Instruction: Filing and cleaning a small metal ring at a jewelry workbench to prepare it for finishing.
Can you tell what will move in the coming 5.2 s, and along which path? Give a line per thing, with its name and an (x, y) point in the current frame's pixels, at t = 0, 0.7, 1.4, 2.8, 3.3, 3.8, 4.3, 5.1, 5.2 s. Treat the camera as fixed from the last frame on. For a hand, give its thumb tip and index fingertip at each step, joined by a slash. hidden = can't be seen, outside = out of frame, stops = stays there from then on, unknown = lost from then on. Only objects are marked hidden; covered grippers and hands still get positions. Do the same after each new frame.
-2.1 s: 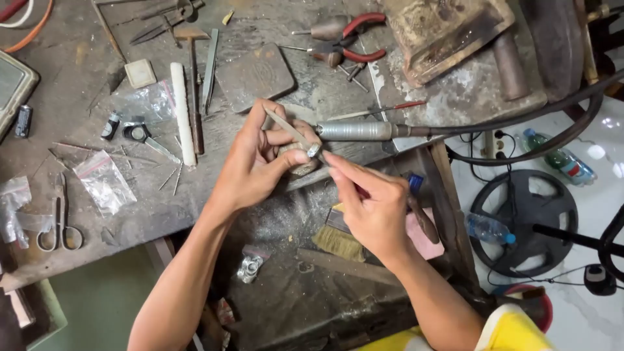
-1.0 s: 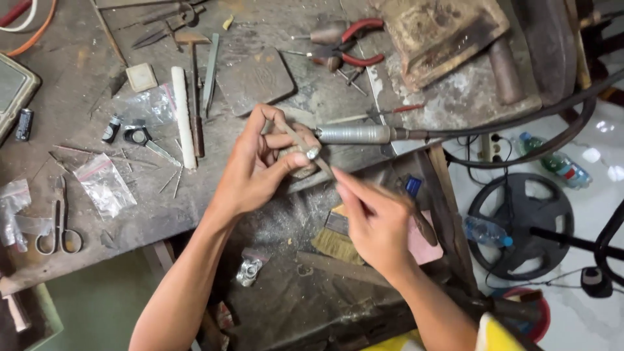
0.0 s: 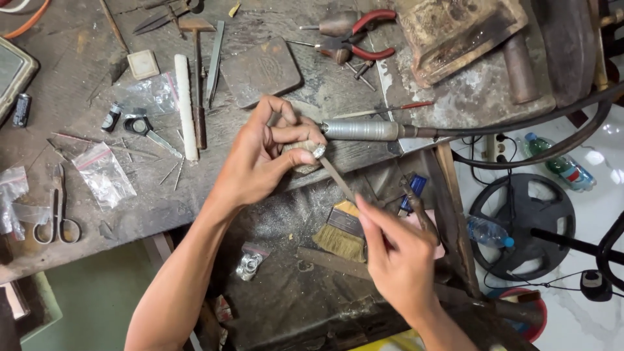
small silver ring: (319, 151) (318, 151) (317, 149) (316, 147) (314, 146) (316, 146) (312, 140) stops
slim file with red handle: (348, 192) (349, 196) (350, 196) (340, 176) (322, 156) (343, 180) (319, 152) (342, 186) (321, 153)
left hand: (318, 155)/(293, 130) (318, 154)/(288, 137) (316, 152)/(287, 136) (313, 148)/(292, 136) (313, 151)/(294, 134) (315, 150)/(285, 136) (307, 143)/(288, 129) (315, 151)/(293, 132) (313, 150)/(299, 129)
right hand: (358, 222)/(356, 202) (361, 227)/(356, 206) (363, 228)/(358, 207) (349, 201)/(345, 184) (331, 181)/(328, 160) (351, 207)/(348, 191) (331, 183)/(327, 160) (349, 217)/(344, 194) (337, 190)/(333, 170)

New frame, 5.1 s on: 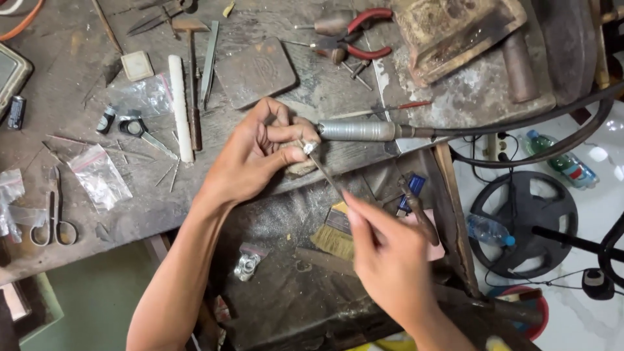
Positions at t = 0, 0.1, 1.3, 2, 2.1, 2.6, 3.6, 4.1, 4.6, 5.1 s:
small silver ring: (310, 147) (307, 144) (314, 149) (315, 152) (313, 148) (313, 148) (311, 147) (310, 147) (268, 130) (256, 131)
slim file with red handle: (337, 189) (316, 156) (353, 186) (353, 184) (320, 147) (347, 181) (342, 181) (387, 190) (361, 65) (360, 56)
left hand: (310, 154)/(288, 135) (308, 153)/(294, 131) (312, 152)/(283, 137) (315, 154)/(292, 140) (313, 154)/(293, 133) (313, 154)/(282, 139) (309, 150)/(276, 135) (306, 152)/(279, 129) (259, 128)/(275, 117) (245, 129)/(261, 135)
right hand: (345, 220)/(339, 197) (333, 193)/(328, 173) (369, 209)/(364, 190) (362, 199)/(357, 181) (339, 167)/(336, 154) (362, 207)/(357, 187) (355, 206)/(348, 185) (408, 218)/(405, 197) (390, 92)/(368, 76) (328, 235)/(337, 200)

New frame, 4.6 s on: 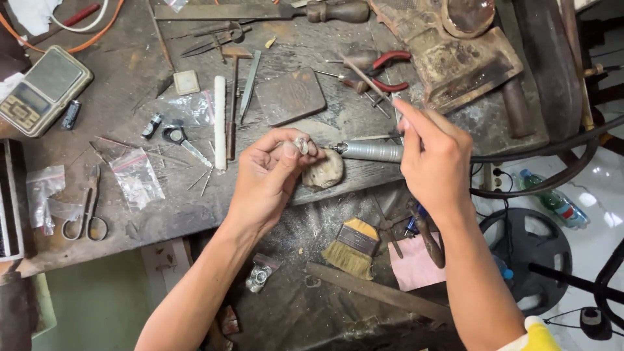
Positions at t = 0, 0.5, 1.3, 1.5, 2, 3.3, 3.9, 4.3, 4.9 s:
small silver ring: (301, 145) (291, 145) (319, 219) hidden hidden (300, 229) (303, 233) (332, 200) (336, 172)
flat brush with yellow handle: (353, 247) (353, 247) (378, 222) (357, 234) (360, 240) (392, 219) (351, 245) (338, 238) (338, 238)
left hand: (295, 142)/(307, 135) (283, 143)/(295, 149) (323, 232)/(323, 209) (324, 230)/(322, 214) (324, 244)/(327, 215) (305, 238)/(292, 219) (310, 243)/(304, 222) (341, 211)/(326, 193) (342, 181)/(338, 177)
right hand: (411, 119)/(393, 105) (343, 249)/(353, 216) (390, 239)/(414, 212) (354, 243)/(372, 218) (365, 253)/(389, 228) (406, 234)/(430, 212) (368, 259)/(379, 243) (391, 210)/(386, 194) (312, 48)/(293, 44)

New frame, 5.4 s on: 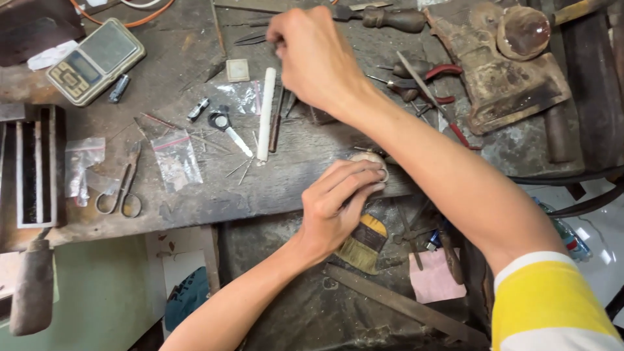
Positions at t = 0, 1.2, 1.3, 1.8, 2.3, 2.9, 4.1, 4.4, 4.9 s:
tapered file with dark handle: (272, 23) (385, 139) (406, 182) (414, 224) (401, 217) (398, 212) (402, 210) (405, 209) (401, 196)
left hand: (381, 182)/(381, 178) (377, 185)/(366, 165) (377, 183)/(362, 165) (379, 185)/(362, 168) (380, 183)/(377, 175) (381, 181)/(382, 175) (378, 179)/(378, 176) (383, 175)/(383, 175) (383, 178)/(385, 177)
right hand: (285, 47)/(270, 49) (402, 142)/(397, 142) (437, 215)/(455, 234) (410, 244)/(414, 223) (400, 240)/(399, 220) (394, 235)/(399, 219) (397, 234)/(404, 216) (403, 230)/(398, 216) (400, 221)/(395, 206)

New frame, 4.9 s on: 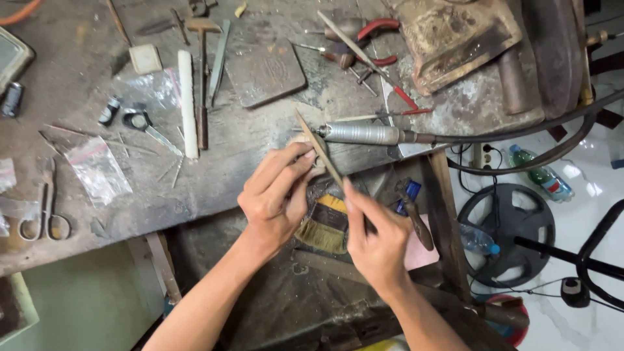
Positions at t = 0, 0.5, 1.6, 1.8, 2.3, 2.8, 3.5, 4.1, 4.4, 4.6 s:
tapered file with dark handle: (338, 178) (333, 162) (332, 165) (332, 163) (336, 168) (336, 171) (346, 186) (334, 159) (366, 181) (367, 191)
left hand: (317, 161)/(319, 160) (314, 161)/(312, 156) (318, 161)/(318, 160) (319, 161)/(319, 159) (317, 159)/(318, 159) (319, 159)/(317, 160) (322, 159)/(318, 159) (320, 159)/(319, 155) (310, 155)/(319, 141) (312, 151)/(327, 137)
right hand: (349, 202)/(340, 188) (345, 186)/(345, 169) (347, 187)/(337, 176) (346, 184)/(336, 175) (347, 187)/(338, 173) (349, 189)/(338, 178) (356, 200)/(347, 187) (346, 178)/(337, 167) (374, 191)/(368, 174) (370, 205)/(374, 186)

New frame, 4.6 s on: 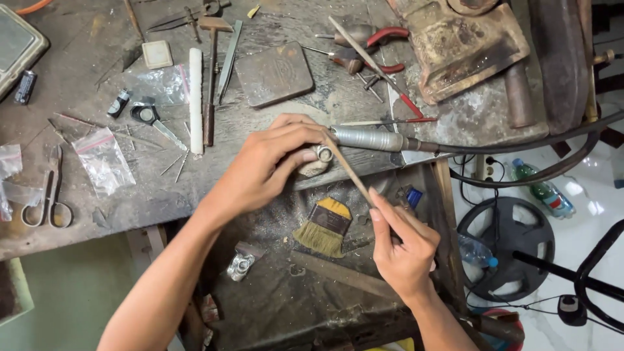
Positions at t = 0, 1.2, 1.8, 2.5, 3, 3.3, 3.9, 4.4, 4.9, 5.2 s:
tapered file with dark handle: (369, 197) (356, 183) (343, 169) (358, 180) (335, 158) (345, 167) (342, 163) (358, 181) (342, 165) (340, 161)
left hand: (316, 154)/(332, 141) (325, 166)/(335, 152) stops
right hand: (371, 211)/(375, 192) (367, 196)/(363, 179) (356, 186)/(353, 167) (370, 194)/(367, 175) (352, 176)/(348, 159) (358, 185)/(356, 167) (357, 180)/(353, 161) (368, 197)/(368, 178) (355, 180)/(353, 161) (354, 178)/(351, 160)

